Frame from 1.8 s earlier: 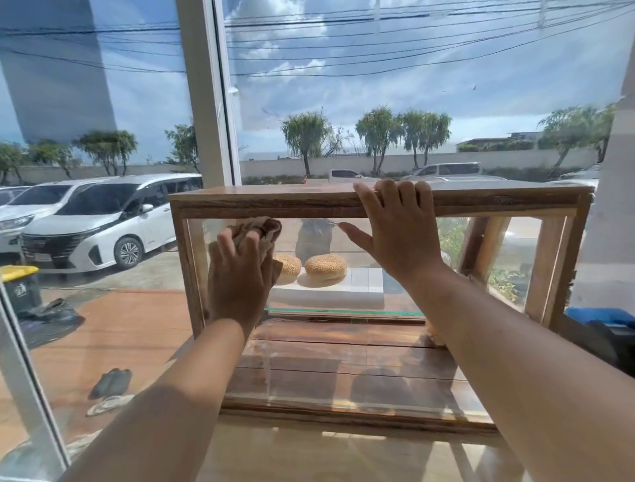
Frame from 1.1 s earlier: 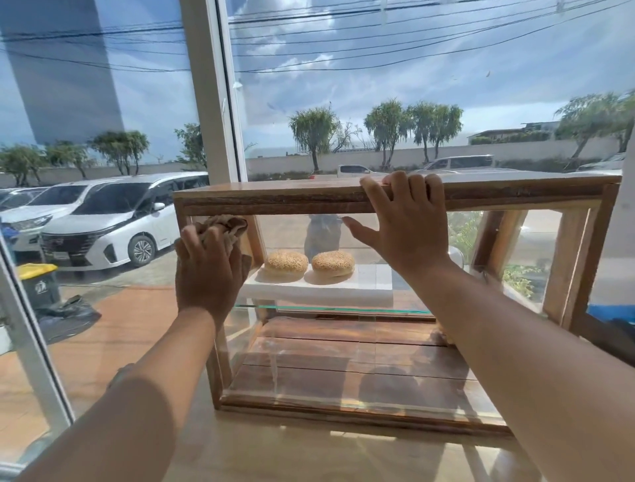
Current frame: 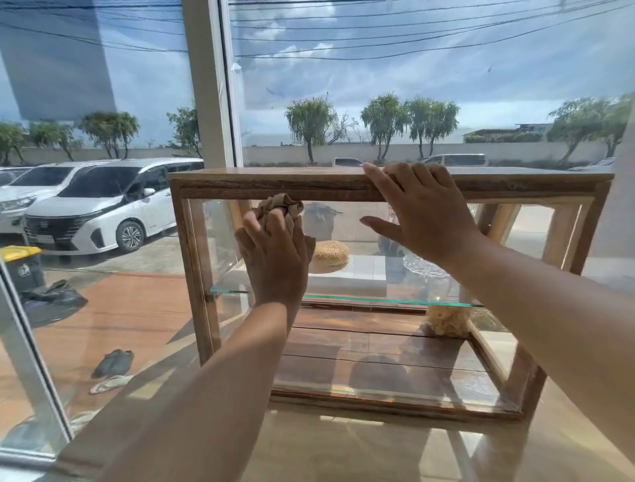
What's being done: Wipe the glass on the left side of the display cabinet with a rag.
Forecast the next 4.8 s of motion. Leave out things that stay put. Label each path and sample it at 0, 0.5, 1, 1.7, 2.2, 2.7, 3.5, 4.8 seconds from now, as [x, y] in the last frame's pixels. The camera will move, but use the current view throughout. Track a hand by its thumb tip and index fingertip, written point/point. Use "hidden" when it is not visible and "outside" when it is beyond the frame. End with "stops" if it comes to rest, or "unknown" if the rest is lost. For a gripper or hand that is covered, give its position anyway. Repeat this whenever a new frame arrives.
brown cloth rag: [281, 214] [309, 230] [236, 221] [283, 235] [279, 244] [218, 214] [288, 255] [229, 288]
left hand: [293, 219]/[279, 223] [319, 244]/[303, 227] [244, 230]/[227, 227] [293, 250]/[278, 233] [289, 258]/[278, 241] [222, 217]/[203, 216] [296, 265]/[282, 258] [232, 298]/[219, 289]
right hand: [366, 211]/[376, 162] [357, 213]/[379, 173] [355, 211]/[390, 179] [354, 210]/[390, 178] [350, 208]/[389, 176] [351, 205]/[392, 175] [351, 204]/[391, 176] [355, 204]/[396, 174]

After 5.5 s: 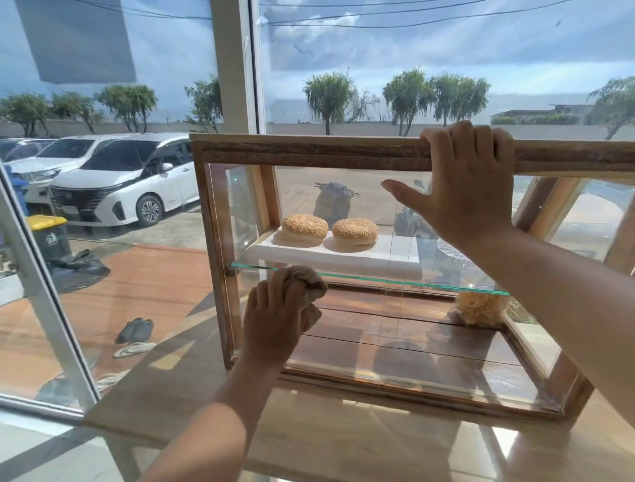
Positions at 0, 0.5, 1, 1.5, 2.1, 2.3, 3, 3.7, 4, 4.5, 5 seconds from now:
brown cloth rag: [304, 287] [361, 284] [385, 257] [379, 282] [375, 281] [375, 290] [246, 291] [301, 308] [267, 298] [364, 311] [275, 332]
left hand: [304, 298]/[296, 281] [362, 302]/[356, 280] [375, 273]/[377, 253] [370, 298]/[375, 277] [371, 299]/[380, 272] [371, 309]/[381, 283] [251, 297]/[237, 290] [300, 313]/[294, 297] [272, 304]/[259, 301] [360, 323]/[363, 302] [285, 330]/[271, 333]

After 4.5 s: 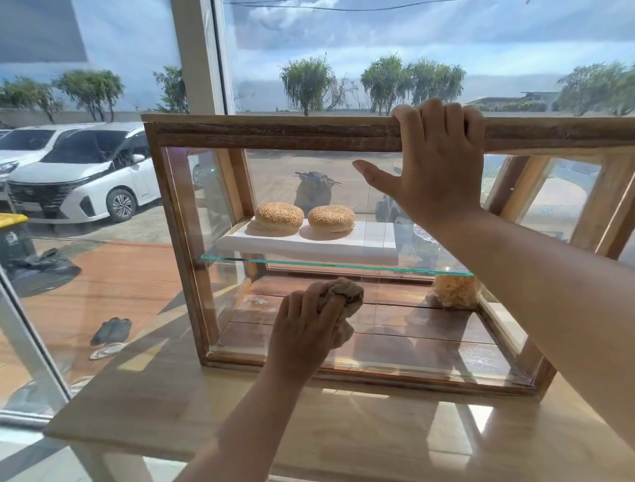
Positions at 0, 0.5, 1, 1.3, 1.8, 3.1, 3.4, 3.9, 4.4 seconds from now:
brown cloth rag: [340, 302] [250, 327] [331, 364] [221, 359] [330, 375] [257, 369] [230, 328] [197, 179] [239, 314]
left hand: [336, 314]/[339, 292] [260, 324]/[246, 328] [330, 382]/[335, 365] [229, 380]/[227, 357] [335, 389]/[336, 375] [258, 397]/[256, 373] [234, 330]/[229, 323] [202, 179]/[188, 182] [241, 323]/[231, 309]

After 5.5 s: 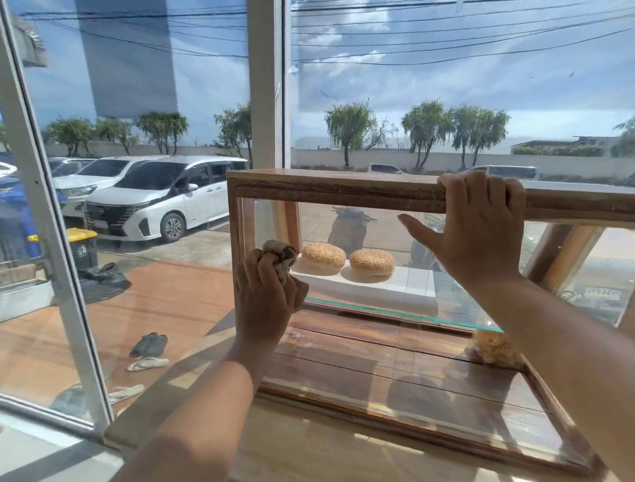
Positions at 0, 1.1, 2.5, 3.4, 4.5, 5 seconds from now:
brown cloth rag: [281, 260] [312, 312] [334, 361] [365, 364] [361, 415] [394, 444]
left hand: [279, 271]/[271, 257] [312, 325]/[306, 310] [337, 371]/[334, 357] [365, 368]/[362, 358] [383, 435]/[380, 426] [392, 424]/[379, 418]
right hand: [409, 207]/[457, 184] [407, 204]/[455, 183] [405, 212]/[451, 189] [410, 208]/[452, 185] [436, 224]/[452, 169] [442, 423]/[467, 438]

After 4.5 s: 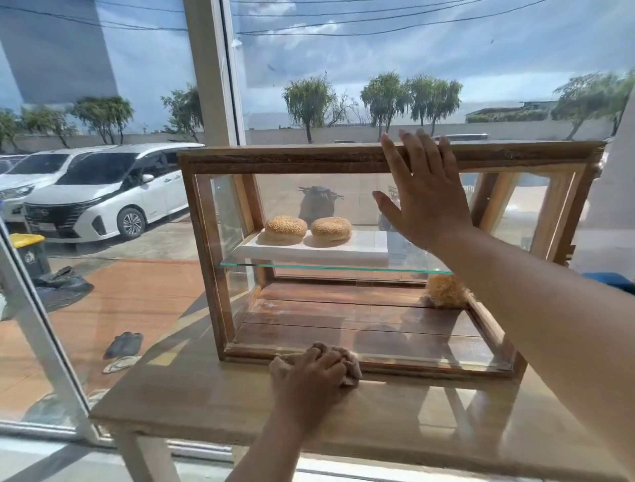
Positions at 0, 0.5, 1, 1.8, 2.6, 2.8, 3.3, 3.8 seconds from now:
brown cloth rag: [329, 366] [358, 384] [360, 406] [368, 410] [374, 411] [378, 410] [522, 433] [581, 425]
left hand: [349, 378]/[348, 373] [356, 367]/[345, 366] [356, 378]/[338, 382] [344, 368]/[346, 366] [328, 403]/[331, 382] [331, 405]/[333, 382] [434, 433]/[430, 397] [487, 434]/[483, 399]
right hand: [379, 189]/[388, 137] [398, 361]/[418, 370] [398, 381]/[401, 379] [390, 374]/[390, 362] [340, 414]/[347, 379] [359, 417]/[359, 380] [512, 431]/[499, 392] [576, 421]/[555, 392]

